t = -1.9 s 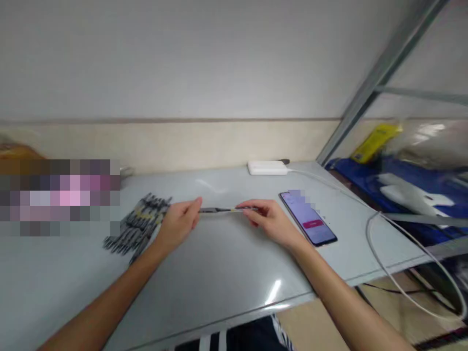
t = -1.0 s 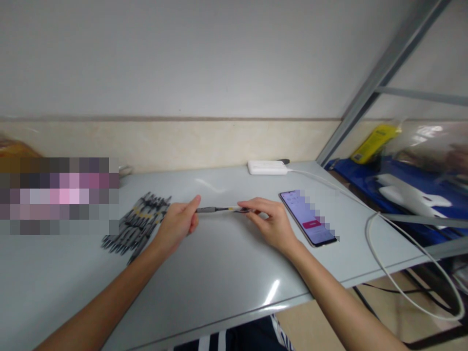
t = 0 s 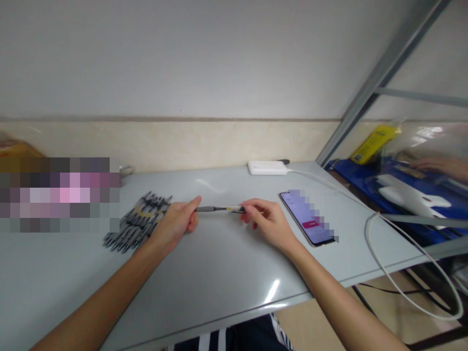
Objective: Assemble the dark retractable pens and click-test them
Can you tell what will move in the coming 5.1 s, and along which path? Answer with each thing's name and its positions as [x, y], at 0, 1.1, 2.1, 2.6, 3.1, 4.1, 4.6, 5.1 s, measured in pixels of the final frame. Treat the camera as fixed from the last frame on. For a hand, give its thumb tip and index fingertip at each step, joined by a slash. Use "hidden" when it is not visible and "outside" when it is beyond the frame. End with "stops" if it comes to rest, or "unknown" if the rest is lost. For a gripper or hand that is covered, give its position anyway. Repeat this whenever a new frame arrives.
dark retractable pen with grey grip: [208, 209] [204, 206] [201, 201] [201, 203] [198, 201] [201, 204] [211, 209] [217, 205]
clear pen barrel with dark clip: [240, 210] [256, 195] [257, 187] [263, 187] [255, 195] [246, 198] [240, 206] [244, 208]
left hand: [202, 197]/[190, 222] [200, 196]/[188, 218] [195, 193]/[185, 216] [196, 194]/[187, 217] [193, 192]/[183, 215] [194, 194]/[187, 218] [202, 198]/[196, 224] [212, 208]/[208, 209]
right hand: [243, 209]/[238, 209] [261, 195]/[263, 188] [261, 194]/[265, 190] [264, 193]/[265, 191] [261, 194]/[261, 192] [255, 198]/[257, 194] [245, 207]/[245, 202] [249, 197]/[246, 210]

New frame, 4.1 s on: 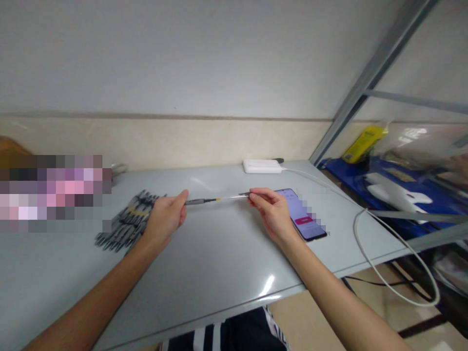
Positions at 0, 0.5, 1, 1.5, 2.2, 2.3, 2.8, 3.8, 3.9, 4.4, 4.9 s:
dark retractable pen with grey grip: [196, 202] [206, 207] [212, 203] [210, 201] [213, 206] [212, 203] [213, 208] [216, 216] [216, 217] [217, 216] [225, 207]
clear pen barrel with dark clip: [241, 196] [234, 203] [238, 206] [238, 203] [242, 205] [243, 200] [241, 213] hidden hidden hidden hidden
left hand: [189, 192]/[182, 216] [196, 196]/[191, 222] [207, 205]/[202, 206] [207, 204]/[201, 200] [207, 206]/[202, 206] [205, 204]/[200, 205] [208, 211]/[201, 209] [209, 215]/[204, 227] [210, 217]/[206, 231] [209, 216]/[215, 219] [216, 214]/[220, 217]
right hand: [249, 196]/[251, 191] [239, 205]/[239, 200] [243, 195]/[240, 208] [241, 197]/[240, 214] [249, 194]/[246, 218] [240, 203]/[240, 194] [240, 204]/[248, 223] [233, 215]/[227, 220] [233, 217]/[224, 218] [234, 214]/[232, 229] [238, 201]/[236, 203]

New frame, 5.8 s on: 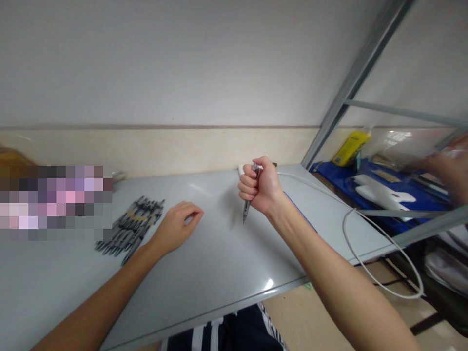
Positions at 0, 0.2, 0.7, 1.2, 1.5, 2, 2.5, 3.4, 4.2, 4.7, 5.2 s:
dark retractable pen with grey grip: [248, 202] [249, 197] [250, 200] [251, 200] [252, 199] [252, 197] [250, 199] [252, 202] [276, 218] [279, 221] [276, 213]
left hand: [202, 214]/[204, 218] [202, 214]/[204, 218] [202, 214]/[203, 219] [202, 215]/[203, 221] [203, 215]/[204, 221] [202, 215]/[203, 220] [175, 199]/[174, 202] [166, 205]/[163, 211] [164, 212]/[162, 214] [171, 211]/[168, 212] [175, 212]/[174, 213]
right hand: [253, 156]/[258, 174] [257, 150]/[256, 174] [254, 156]/[257, 176] [254, 156]/[258, 176] [257, 155]/[260, 176] [255, 157]/[250, 176] [251, 200]/[248, 196] [258, 203]/[255, 205] [267, 206]/[268, 206] [268, 205]/[270, 203] [272, 213]/[266, 210]

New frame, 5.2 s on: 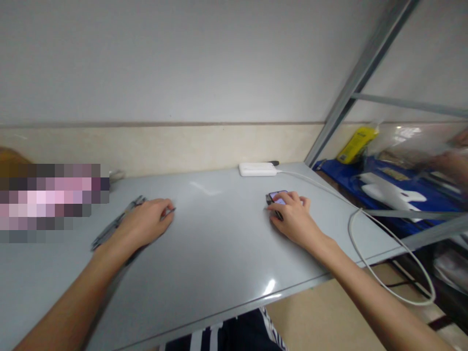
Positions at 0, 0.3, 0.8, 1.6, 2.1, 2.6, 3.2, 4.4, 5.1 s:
dark retractable pen with grey grip: [169, 212] [171, 216] [211, 232] [222, 206] [219, 227] [217, 212] [210, 210] [213, 208] [211, 206]
clear pen barrel with dark clip: hidden hidden hidden [245, 202] [238, 227] [237, 213] [233, 208] [236, 206] [236, 204]
left hand: [173, 212]/[172, 213] [173, 218]/[177, 212] [220, 232]/[223, 227] [206, 211]/[205, 208] [210, 227]/[202, 234] [204, 215]/[208, 212] [197, 204]/[198, 216] [203, 208]/[200, 210] [201, 206]/[198, 213]
right hand: [274, 213]/[267, 210] [277, 213]/[269, 210] [227, 244]/[220, 228] [256, 194]/[248, 200] [240, 226]/[238, 237] [239, 212]/[239, 222] [234, 206]/[234, 215] [239, 208]/[237, 195] [238, 207]/[237, 203]

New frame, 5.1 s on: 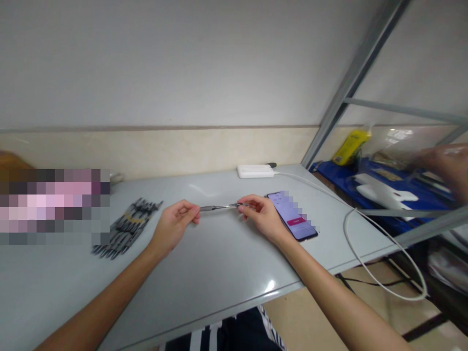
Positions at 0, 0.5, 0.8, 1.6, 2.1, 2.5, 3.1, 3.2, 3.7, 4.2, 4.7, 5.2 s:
dark retractable pen with grey grip: [211, 208] [203, 210] [199, 208] [196, 208] [190, 200] [194, 205] [203, 211] [203, 211] [210, 210] stops
clear pen barrel with dark clip: [235, 205] [235, 206] [237, 202] [240, 200] [247, 193] [240, 198] [234, 209] [234, 209] [231, 211] [234, 210] [232, 213] [230, 216]
left hand: [201, 207]/[197, 214] [192, 202]/[183, 222] [188, 200]/[182, 220] [186, 200]/[180, 220] [183, 195]/[178, 213] [185, 197]/[177, 216] [193, 202]/[185, 222] [194, 203]/[186, 222] [203, 211]/[198, 211] [204, 210]/[196, 210] [204, 211]/[196, 210] [200, 210]/[194, 214]
right hand: [237, 208]/[236, 204] [237, 207]/[237, 204] [243, 203]/[243, 200] [246, 200]/[247, 198] [252, 197]/[251, 194] [246, 200]/[246, 197] [236, 212]/[235, 207] [236, 212]/[235, 208] [235, 208]/[236, 218] [234, 214]/[234, 207] [235, 212]/[235, 223] [233, 214]/[230, 220]

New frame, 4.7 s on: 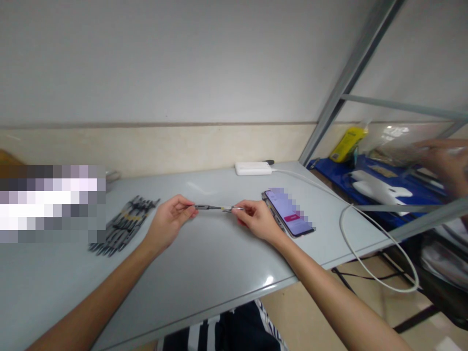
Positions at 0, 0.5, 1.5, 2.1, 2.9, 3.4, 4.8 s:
dark retractable pen with grey grip: [206, 207] [206, 209] [209, 215] [219, 207] [246, 205] [248, 203] [251, 203]
left hand: [201, 208]/[194, 207] [197, 207]/[191, 211] [203, 214]/[206, 214] [214, 222]/[212, 207] [196, 212]/[198, 214] stops
right hand: [232, 209]/[232, 219] [231, 211]/[227, 217] [227, 219]/[223, 220] [245, 189]/[242, 191] [256, 159]/[258, 179] [251, 159]/[256, 177] [250, 162]/[244, 175]

